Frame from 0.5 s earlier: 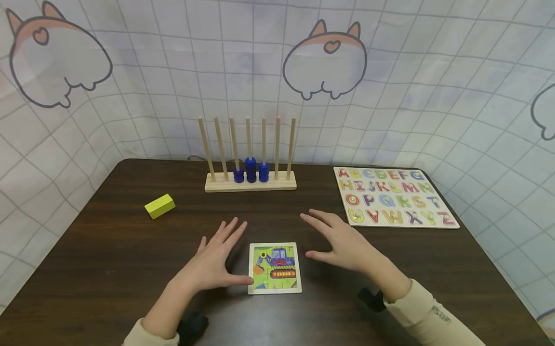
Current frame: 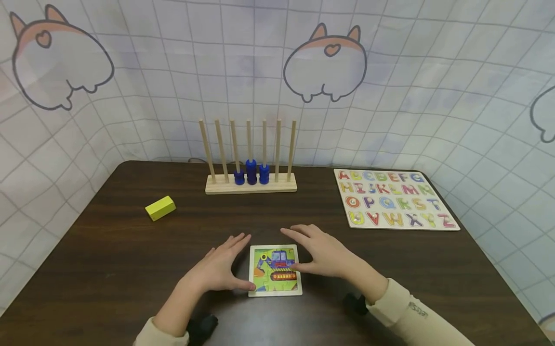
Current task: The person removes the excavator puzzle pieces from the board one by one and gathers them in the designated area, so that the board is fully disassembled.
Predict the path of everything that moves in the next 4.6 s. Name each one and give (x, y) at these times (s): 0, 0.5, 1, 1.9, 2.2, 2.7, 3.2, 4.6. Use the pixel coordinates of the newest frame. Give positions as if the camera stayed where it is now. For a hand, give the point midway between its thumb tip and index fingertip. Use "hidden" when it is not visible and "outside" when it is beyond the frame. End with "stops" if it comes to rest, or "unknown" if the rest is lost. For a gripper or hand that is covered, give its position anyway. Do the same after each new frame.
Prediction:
right hand: (285, 246) (271, 250) (261, 257) stops

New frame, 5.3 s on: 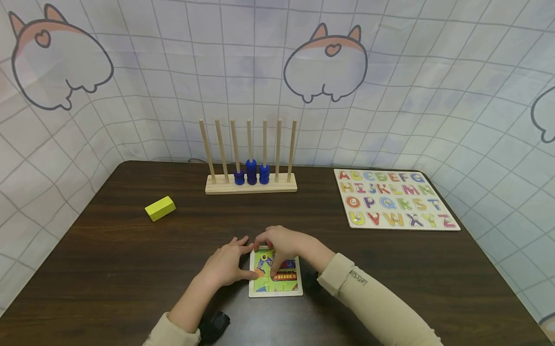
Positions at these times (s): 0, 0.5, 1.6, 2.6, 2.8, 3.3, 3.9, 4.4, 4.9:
green puzzle piece with excavator arm joint: (262, 257) (262, 257) (262, 256) (262, 259) (262, 260) (270, 257) (287, 253) (305, 249) (318, 249)
right hand: (262, 260) (261, 260) (261, 259) (262, 261) (262, 261) (270, 256) (286, 251) (304, 248) (317, 247)

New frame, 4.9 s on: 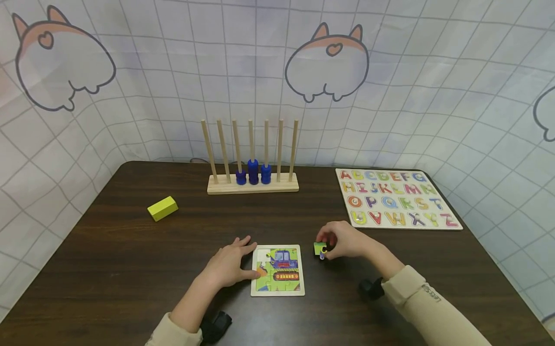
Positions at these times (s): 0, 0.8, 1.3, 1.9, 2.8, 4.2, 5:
right hand: (319, 246) (324, 246) (324, 245) (319, 241) (296, 247) (273, 256) (272, 257)

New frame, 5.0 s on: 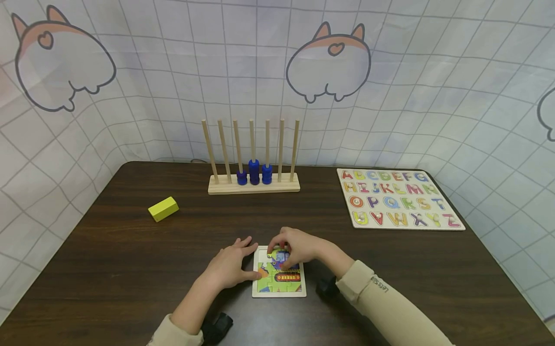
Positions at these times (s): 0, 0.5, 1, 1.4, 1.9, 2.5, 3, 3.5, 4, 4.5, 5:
green puzzle piece with blue cab window: (277, 256) (278, 255) (278, 254) (279, 254) (281, 253) (288, 251) (304, 249) (322, 247) (342, 245) (347, 248) (347, 248)
right hand: (274, 258) (274, 258) (274, 256) (275, 254) (277, 253) (284, 251) (300, 248) (318, 245) (337, 244) (344, 245) (344, 246)

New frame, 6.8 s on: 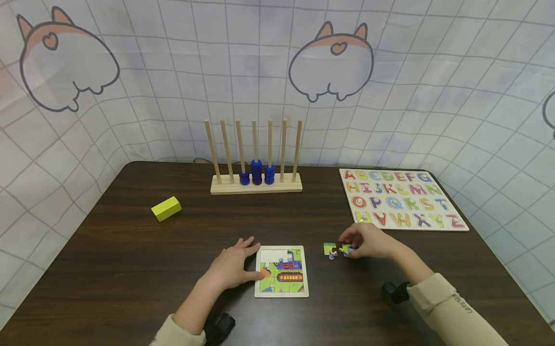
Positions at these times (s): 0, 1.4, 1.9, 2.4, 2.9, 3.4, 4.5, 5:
right hand: (341, 245) (299, 250) (291, 253) (290, 260) (290, 262) (290, 262) (291, 259) (291, 257)

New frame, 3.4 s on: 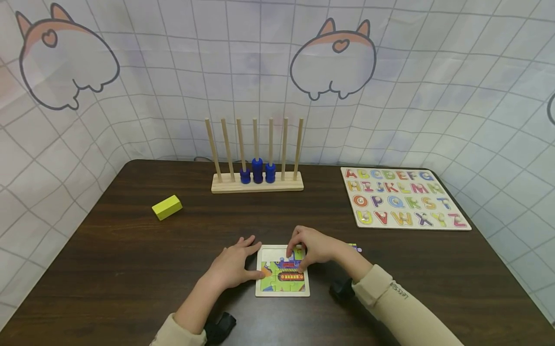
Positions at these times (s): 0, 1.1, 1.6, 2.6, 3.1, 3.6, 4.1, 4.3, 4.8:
green corner puzzle piece with cab rear: (297, 254) (297, 253) (297, 253) (305, 252) (325, 247) (346, 247) (364, 248) (368, 248) (372, 249)
right hand: (291, 261) (292, 259) (292, 256) (301, 250) (320, 244) (342, 243) (359, 244) (363, 245) (366, 246)

